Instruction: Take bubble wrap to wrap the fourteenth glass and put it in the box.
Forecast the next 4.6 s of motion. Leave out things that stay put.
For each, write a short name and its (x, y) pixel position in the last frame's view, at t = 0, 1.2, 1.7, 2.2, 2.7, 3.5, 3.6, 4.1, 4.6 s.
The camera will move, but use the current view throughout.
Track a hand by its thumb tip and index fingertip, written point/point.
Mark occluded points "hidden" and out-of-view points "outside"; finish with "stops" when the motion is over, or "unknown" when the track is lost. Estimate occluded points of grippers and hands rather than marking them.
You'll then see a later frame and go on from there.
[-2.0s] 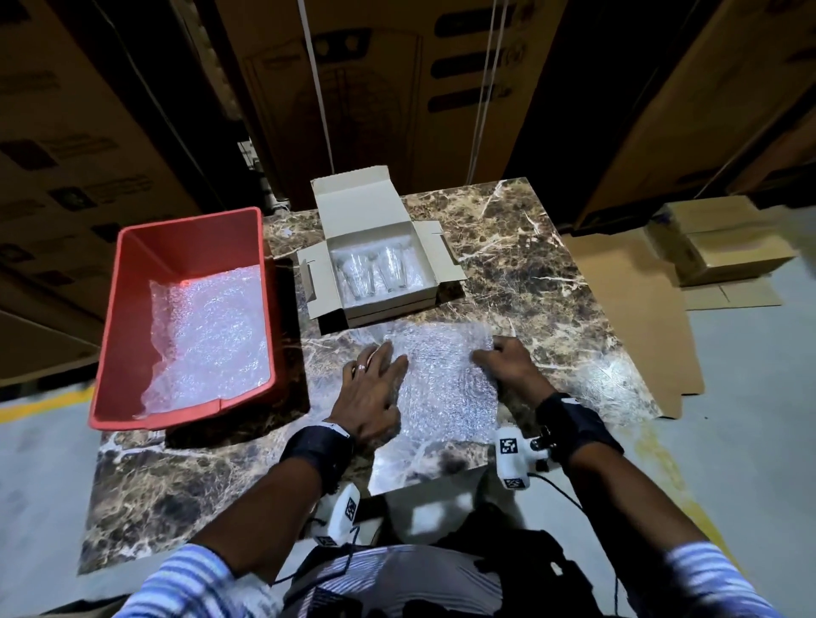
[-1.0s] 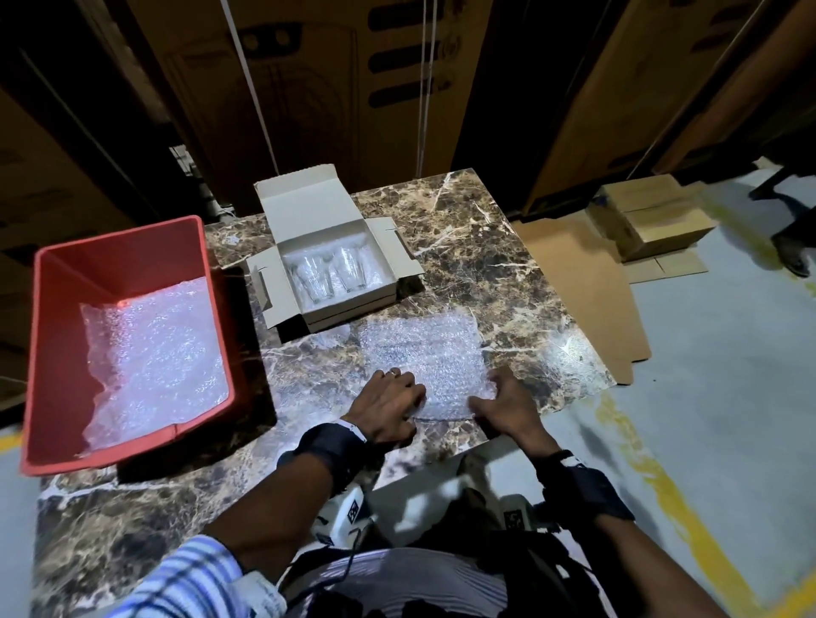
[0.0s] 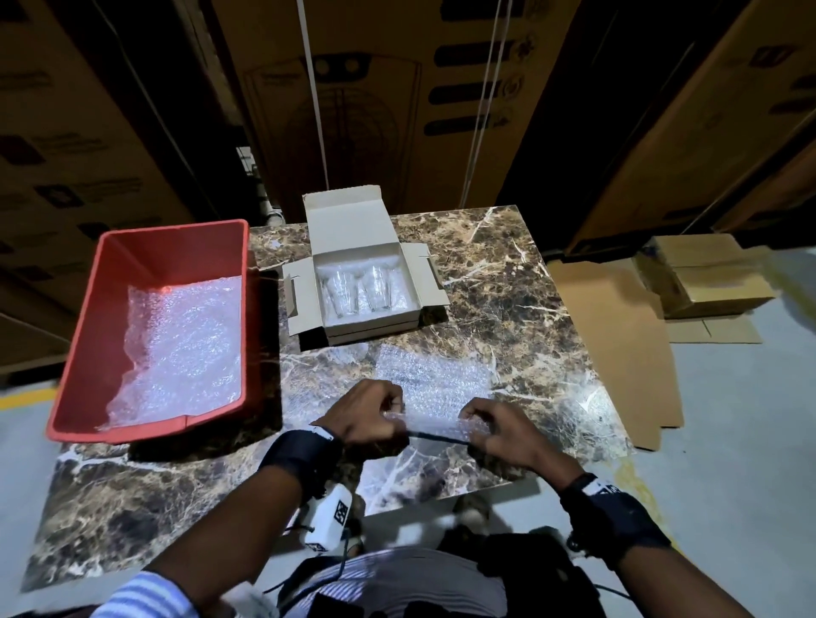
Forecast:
bubble wrap sheet: (433, 396) (438, 378) (431, 382) (427, 384) (433, 381) (436, 379) (436, 377) (441, 370) (441, 369)
left hand: (402, 429)/(395, 420) (406, 381)/(402, 344) (423, 394)/(426, 360) (411, 403)/(406, 361) (399, 391)/(401, 356) (403, 393)/(406, 388) (405, 386)/(406, 383) (406, 374)/(404, 347) (403, 358)/(402, 345)
right hand: (470, 439)/(462, 425) (466, 369)/(472, 347) (436, 384)/(433, 365) (441, 400)/(460, 362) (458, 391)/(477, 355) (452, 401)/(462, 400) (460, 406)/(466, 397) (484, 371)/(483, 377) (481, 369)/(493, 375)

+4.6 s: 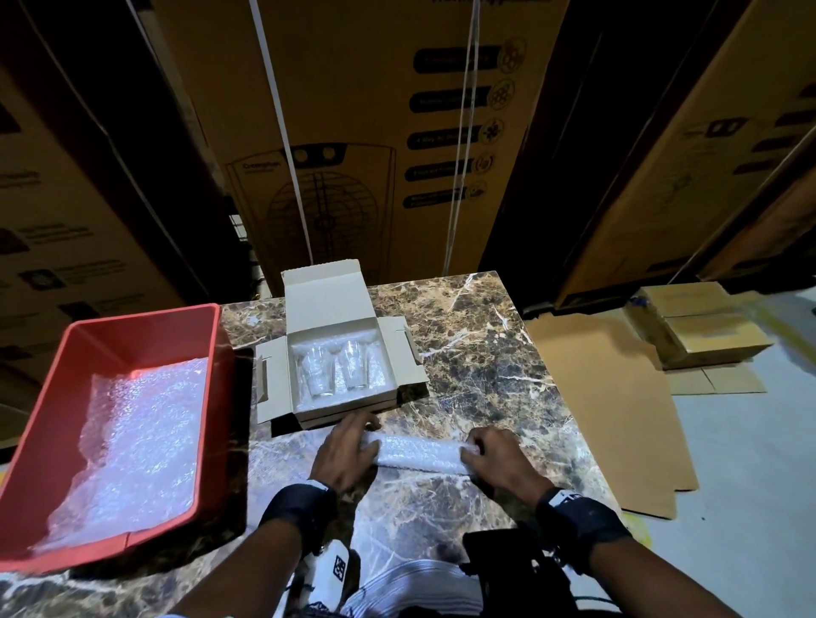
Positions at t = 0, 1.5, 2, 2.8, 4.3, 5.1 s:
bubble wrap sheet: (420, 454) (412, 455) (415, 457) (424, 458) (397, 450) (392, 449)
left hand: (378, 443)/(379, 427) (397, 501)/(396, 444) (378, 494)/(374, 437) (398, 470)/(401, 460) (395, 465)/(392, 449) (387, 460)/(384, 427)
right hand: (463, 451)/(476, 460) (422, 484)/(430, 439) (450, 490)/(458, 445) (461, 483)/(447, 468) (410, 460)/(404, 463) (395, 448)/(411, 446)

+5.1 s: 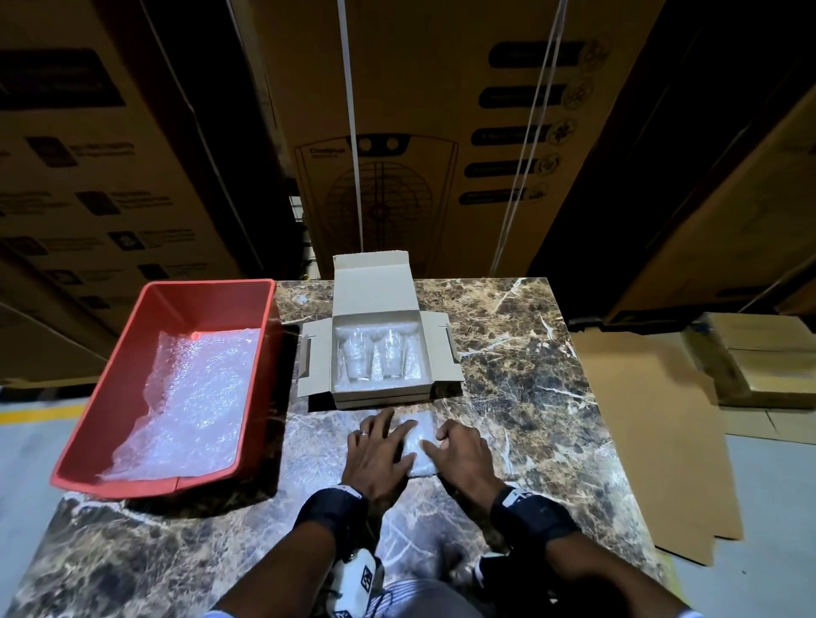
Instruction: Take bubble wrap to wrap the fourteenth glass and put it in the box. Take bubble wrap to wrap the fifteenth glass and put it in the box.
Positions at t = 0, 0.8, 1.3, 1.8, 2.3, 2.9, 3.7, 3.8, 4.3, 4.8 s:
bubble wrap sheet: (421, 442) (406, 442) (387, 425) (409, 352) (408, 344) (406, 346) stops
left hand: (414, 451)/(415, 419) (394, 441)/(401, 420) (383, 411)/(380, 392) (381, 334)/(380, 320) (383, 360)/(390, 332) (380, 362)/(392, 329) (383, 366)/(392, 329) (376, 362)/(391, 328) (333, 334)/(340, 307) (208, 360)/(216, 340)
right hand: (424, 441)/(440, 442) (413, 442)/(423, 435) (389, 426)/(394, 417) (417, 355)/(431, 348) (414, 348)/(426, 338) (408, 353)/(424, 356) (416, 349)/(419, 349) (425, 348)/(424, 344) (372, 350)/(363, 353) (237, 366)/(221, 374)

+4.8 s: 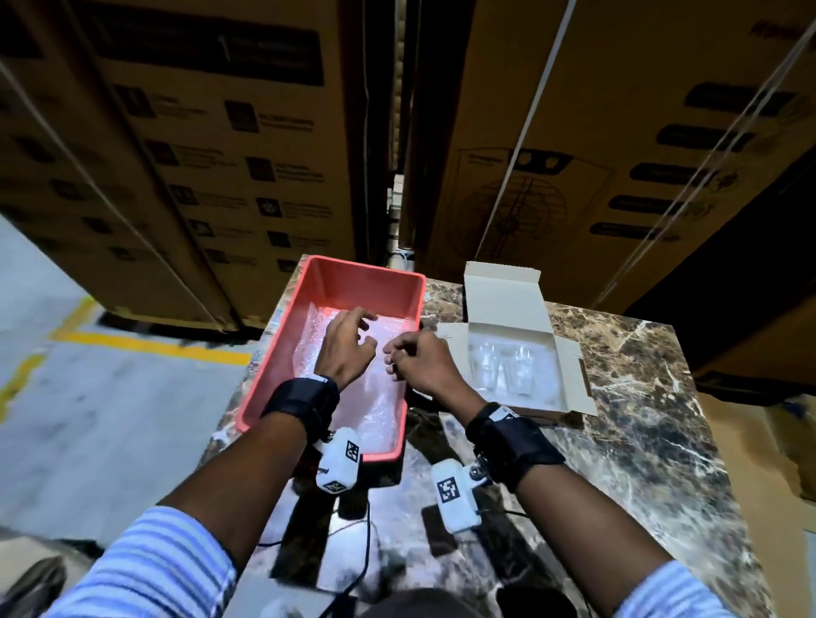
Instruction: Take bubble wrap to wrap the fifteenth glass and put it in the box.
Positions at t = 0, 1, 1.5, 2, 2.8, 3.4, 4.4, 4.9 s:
bubble wrap sheet: (363, 389) (346, 383) (348, 382) (358, 376) (426, 369) (526, 447) (579, 520) (604, 529)
left hand: (367, 341)/(375, 324) (326, 354)/(322, 366) (335, 360)/(341, 319) (330, 354)/(321, 362) (361, 304)/(363, 316) (494, 360)/(483, 333) (525, 606)/(525, 562) (544, 586)/(532, 566)
right hand: (401, 354)/(388, 359) (367, 367)/(366, 380) (394, 328)/(386, 331) (398, 363)/(396, 361) (514, 391)/(495, 382) (608, 459)/(605, 454) (633, 578)/(641, 548) (681, 605)/(667, 544)

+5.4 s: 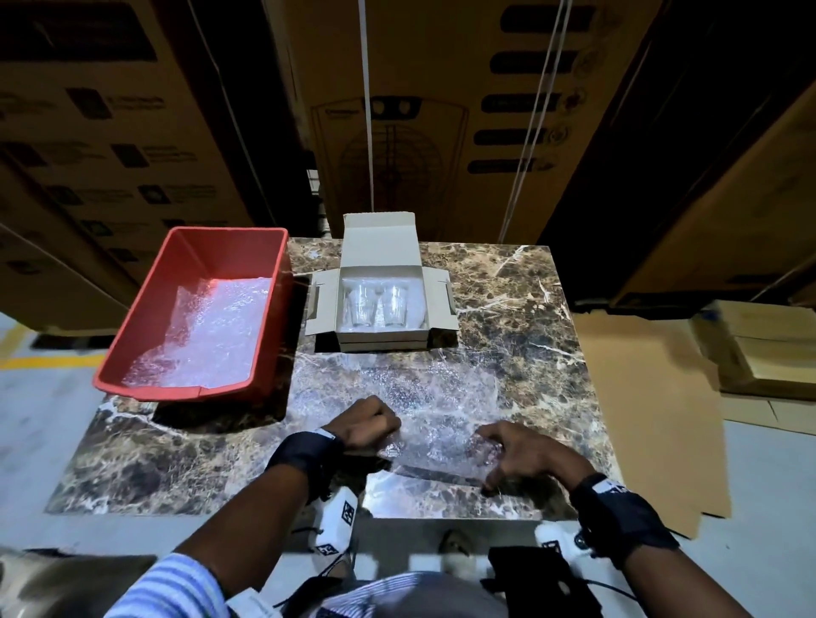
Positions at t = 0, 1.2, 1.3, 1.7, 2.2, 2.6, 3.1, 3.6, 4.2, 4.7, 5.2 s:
bubble wrap sheet: (436, 423) (420, 397) (420, 397) (422, 401) (426, 400) (426, 401) (420, 401) (421, 401) (426, 402) (428, 399) (428, 394)
left hand: (401, 428)/(388, 444) (361, 403)/(352, 391) (372, 409)/(352, 388) (357, 437)/(350, 389) (391, 402)/(383, 368) (405, 413)/(413, 388) (399, 424)/(398, 390) (390, 427)/(384, 378) (401, 461)/(393, 425) (369, 438)/(378, 427) (373, 436)/(377, 423)
right hand: (487, 486)/(473, 455) (484, 388)/(487, 392) (479, 393)/(491, 387) (487, 433)/(495, 385) (475, 408)/(479, 367) (430, 415)/(426, 385) (430, 420)/(439, 385) (452, 420)/(469, 381) (433, 449)/(443, 428) (451, 445)/(452, 428) (473, 416)/(472, 422)

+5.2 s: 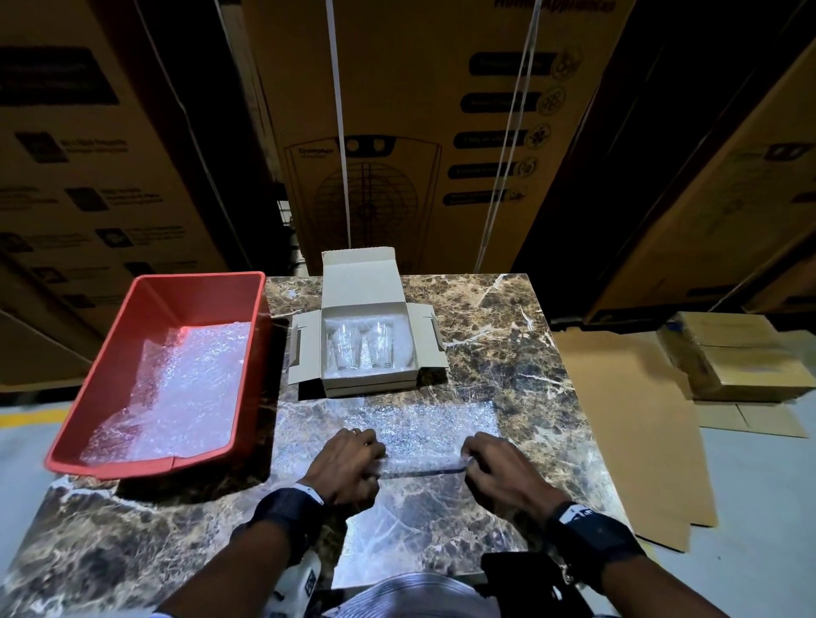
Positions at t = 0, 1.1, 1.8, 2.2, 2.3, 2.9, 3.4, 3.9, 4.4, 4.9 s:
bubble wrap sheet: (422, 438) (424, 422) (419, 424) (420, 424) (420, 423) (421, 427) (419, 428) (423, 431) (423, 437) (421, 440)
left hand: (367, 490)/(371, 474) (361, 439)/(355, 446) (364, 428)/(346, 435) (389, 419)/(380, 398) (400, 420)/(400, 403) (393, 472)/(397, 428) (383, 471)/(387, 428) (384, 466)/(388, 450) (372, 439)/(369, 441) (390, 444)/(372, 432)
right hand: (471, 460)/(470, 466) (489, 422)/(484, 407) (483, 413)/(482, 406) (452, 412)/(447, 403) (435, 427)/(430, 419) (445, 459)/(440, 424) (459, 452)/(457, 420) (449, 442)/(451, 443) (469, 451)/(475, 464) (481, 437)/(490, 458)

